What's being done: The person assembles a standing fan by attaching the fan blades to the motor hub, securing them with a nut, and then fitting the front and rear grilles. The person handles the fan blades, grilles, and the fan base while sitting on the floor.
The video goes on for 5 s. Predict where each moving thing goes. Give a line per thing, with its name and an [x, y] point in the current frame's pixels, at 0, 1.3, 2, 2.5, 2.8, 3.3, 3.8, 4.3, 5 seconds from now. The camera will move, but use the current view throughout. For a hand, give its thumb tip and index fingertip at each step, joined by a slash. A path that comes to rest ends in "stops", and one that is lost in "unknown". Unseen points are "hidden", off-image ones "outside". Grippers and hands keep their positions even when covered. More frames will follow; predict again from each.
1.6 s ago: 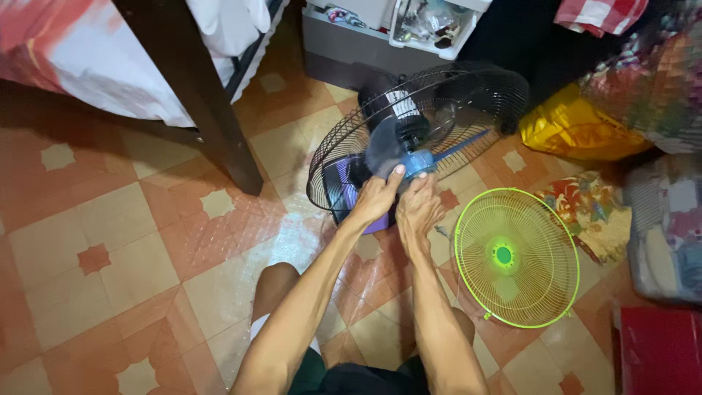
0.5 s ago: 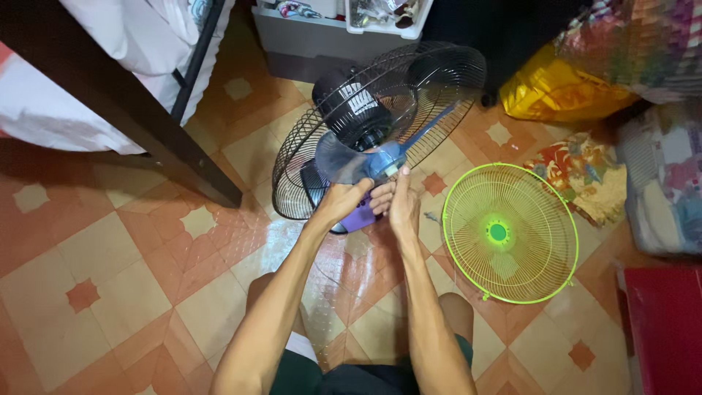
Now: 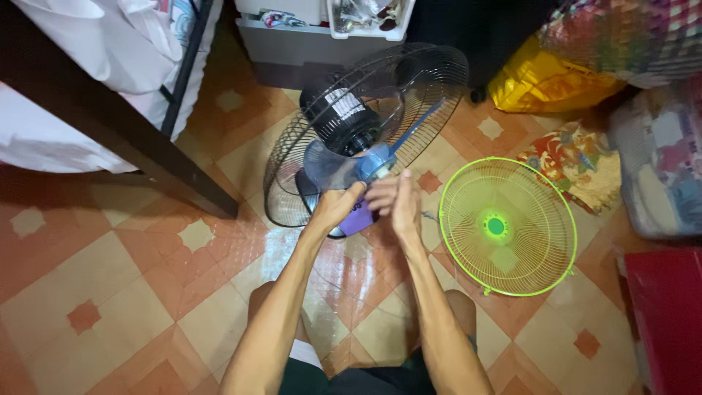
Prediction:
translucent blue fan blade: [375, 162] [365, 165] [360, 162] [362, 162] [363, 163] [364, 162] stops
right hand: [411, 172]/[376, 186] [386, 174]/[371, 189] [387, 171]/[379, 177] [403, 170]/[408, 162] [389, 174]/[391, 166] [378, 178]/[386, 173] [396, 174]/[383, 184] [380, 181]/[388, 180] [380, 175]/[388, 176]

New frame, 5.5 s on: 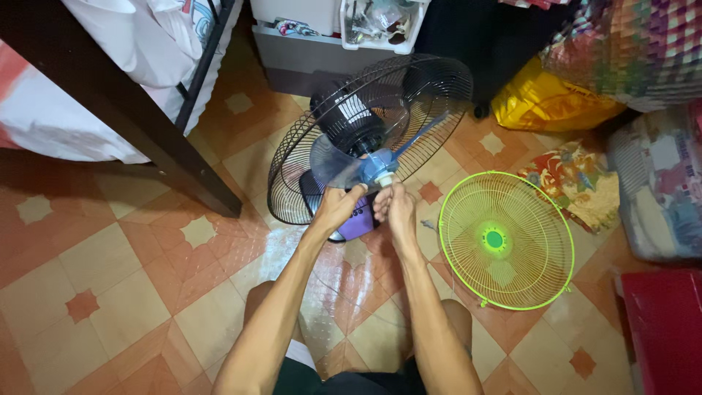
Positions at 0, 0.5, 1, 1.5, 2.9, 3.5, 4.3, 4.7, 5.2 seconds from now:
translucent blue fan blade: [377, 166] [381, 167] [388, 182] [451, 201] [516, 254] [518, 246] stops
small blue-white blade cap: [385, 179] [389, 180] [396, 193] [468, 226] [501, 225] stops
black wire rear grille: [369, 139] [369, 139] [369, 139] [369, 139] [369, 139] [369, 139] [348, 131] [346, 131] [358, 135]
left hand: [363, 186]/[362, 162] [366, 187]/[366, 160] [374, 199]/[376, 178] [436, 208]/[424, 214] [435, 247]/[436, 250] [335, 244]/[341, 241] [245, 153]/[256, 122] [245, 153]/[259, 122] [253, 169]/[256, 139]
right hand: [396, 176]/[378, 195] [404, 183]/[387, 193] [406, 195]/[401, 197] [482, 233]/[469, 225] [509, 265]/[499, 260] [409, 243]/[399, 243] [373, 128]/[336, 153] [363, 132]/[340, 146] [346, 152]/[365, 143]

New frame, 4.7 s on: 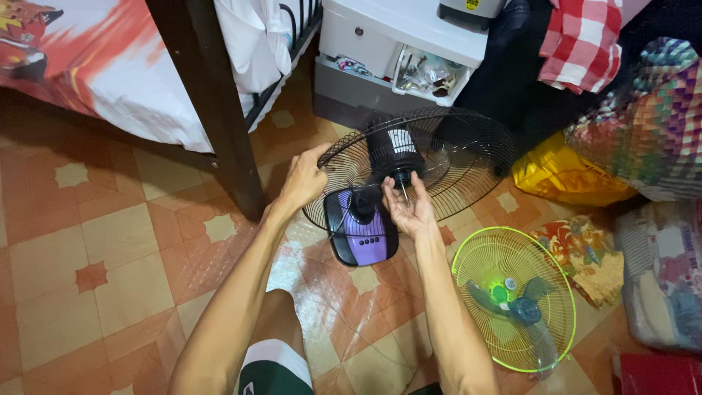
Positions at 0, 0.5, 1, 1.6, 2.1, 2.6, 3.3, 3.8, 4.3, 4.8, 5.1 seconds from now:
black wire rear grille: [404, 168] [411, 175] stops
left hand: [319, 169]/[337, 146] [316, 184]/[324, 159] [317, 203]/[322, 185] [319, 207]/[322, 192] [324, 211]/[326, 195] [322, 210]/[323, 198] [323, 210]/[318, 193] [322, 213]/[322, 195] [326, 215]/[317, 206] [324, 214]/[320, 198] [326, 209]/[325, 198]
right hand: [416, 172]/[391, 181] [396, 187]/[413, 182] [429, 185]/[401, 196] [405, 187]/[431, 179] [414, 179]/[410, 180] [412, 179]/[424, 181] [426, 174]/[405, 182] [407, 183]/[422, 174] [410, 185]/[427, 170] [419, 186]/[435, 177] [428, 188]/[436, 181]

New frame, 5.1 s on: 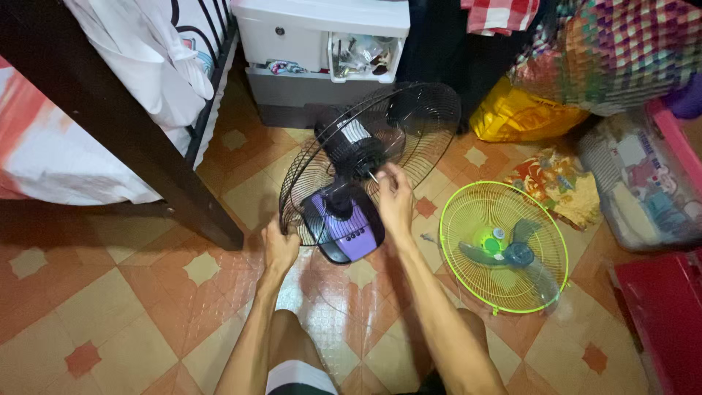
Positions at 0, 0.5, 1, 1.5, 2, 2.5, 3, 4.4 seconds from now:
black wire rear grille: [366, 166] [371, 167] [369, 162] [370, 168] [382, 188] [449, 219] [476, 233] [487, 234]
black plastic lock nut: [367, 169] [370, 172] [369, 167] [372, 171] [383, 190] [468, 233] [560, 291] hidden
left hand: [291, 222]/[287, 211] [290, 226]/[289, 205] [289, 224]/[286, 205] [289, 223]/[290, 209] [294, 238]/[295, 223] [367, 278]/[372, 265] [420, 264]/[413, 250] [429, 267]/[433, 257]
right hand: [383, 173]/[388, 164] [384, 175]/[374, 181] [376, 174]/[378, 165] [370, 182]/[366, 178] [385, 186]/[382, 196] [475, 225]/[474, 218] [568, 284]/[562, 281] [519, 270]/[518, 272]

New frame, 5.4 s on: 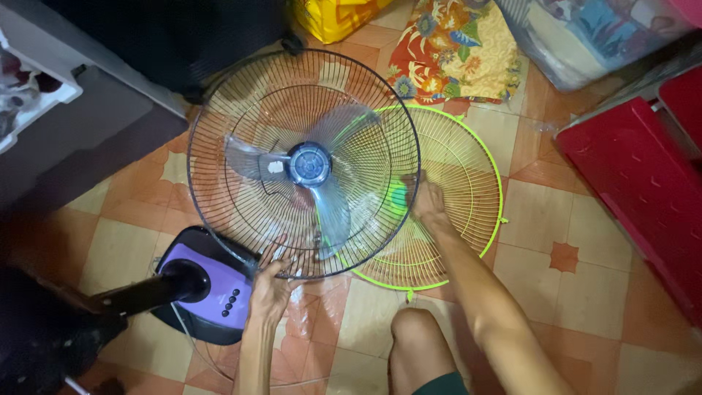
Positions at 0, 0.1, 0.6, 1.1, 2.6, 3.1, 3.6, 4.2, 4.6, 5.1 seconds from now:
translucent blue fan blade: [309, 165] [309, 165] [309, 165] [309, 165] [309, 165] [309, 165] [317, 230] [387, 221] [471, 205] [487, 205]
small blue-white blade cap: hidden [421, 191] [472, 216] [374, 229] stops
black wire rear grille: [304, 165] [307, 168] [387, 190] [398, 199] [366, 205] [316, 238] [324, 233] [318, 242] [314, 241] [310, 242]
lime green front grille: [406, 197] [406, 197] [406, 197] [406, 197] [366, 210] [315, 242] [325, 234] [318, 245] [315, 243] [312, 244]
black plastic lock nut: hidden hidden [474, 240] [447, 221] [373, 250] stops
left hand: [285, 263]/[285, 238] [285, 264]/[285, 239] [349, 271]/[345, 245] [355, 262]/[360, 253] [319, 277]/[316, 281] [269, 331]/[275, 326] [274, 361]/[281, 357] [317, 326]/[322, 321] [338, 305]/[343, 301] [319, 306]/[324, 296]
right hand: [409, 189]/[404, 174] [416, 195]/[425, 183] [483, 199]/[466, 210] [447, 218]/[445, 204] [443, 243]/[447, 222] [373, 275]/[374, 247] [344, 267]/[339, 258] [407, 282]/[401, 267] [464, 254]/[465, 245] [488, 259]/[497, 259]

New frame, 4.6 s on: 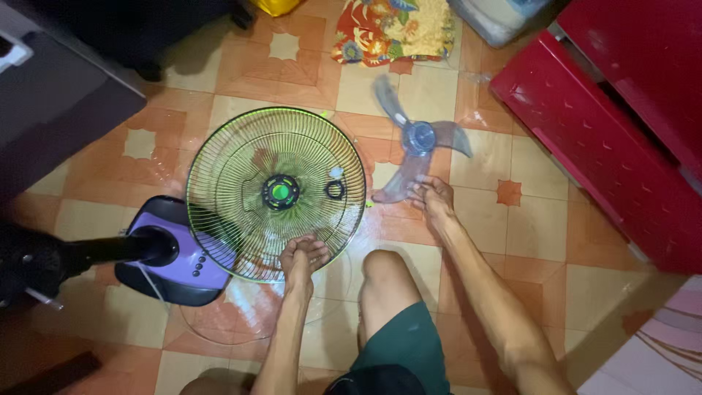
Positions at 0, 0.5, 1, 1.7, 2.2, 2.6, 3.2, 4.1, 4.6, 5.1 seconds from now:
translucent blue fan blade: [418, 138] [433, 139] stops
small blue-white blade cap: [336, 172] [336, 172] [336, 172] [336, 172] [330, 147] [382, 147] [374, 150] stops
black wire rear grille: [280, 192] [276, 194] [283, 184] [287, 185] [283, 187] [280, 188] [282, 180] [223, 213] [78, 278] [69, 260]
black plastic lock nut: [335, 190] [335, 190] [331, 182] [338, 173] [343, 170] [348, 167] [354, 164] [333, 256] [244, 343] [205, 315]
left hand: [305, 242]/[310, 239] [288, 247]/[292, 237] [238, 286]/[238, 281] [237, 277]/[239, 278] [234, 272]/[231, 277] [221, 260]/[210, 267] [231, 251]/[223, 253] outside outside outside
right hand: [417, 185]/[417, 178] [438, 189]/[446, 188] [337, 182]/[331, 168] [331, 180]/[341, 163] [332, 156]/[329, 150] [374, 149]/[376, 139] [345, 171]/[344, 163] [323, 243]/[316, 237] [236, 348]/[223, 340] [206, 339]/[192, 304]

